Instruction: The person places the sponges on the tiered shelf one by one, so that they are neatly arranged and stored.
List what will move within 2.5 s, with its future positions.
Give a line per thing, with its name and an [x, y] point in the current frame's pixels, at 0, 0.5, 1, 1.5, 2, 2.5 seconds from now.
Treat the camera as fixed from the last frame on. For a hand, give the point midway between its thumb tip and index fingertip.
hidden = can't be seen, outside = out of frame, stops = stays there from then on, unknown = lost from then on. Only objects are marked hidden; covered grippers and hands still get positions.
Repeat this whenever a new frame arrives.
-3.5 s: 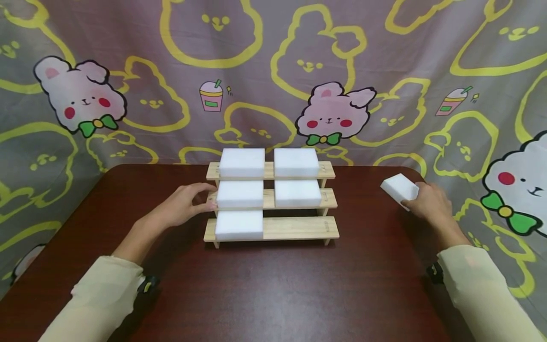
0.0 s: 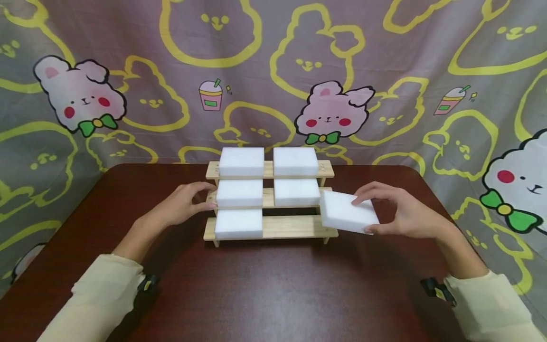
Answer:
white rectangular sponge: [348, 212] [326, 227] [309, 231] [299, 231] stops
right hand: [359, 219] [336, 234] [319, 239] [308, 239] stops

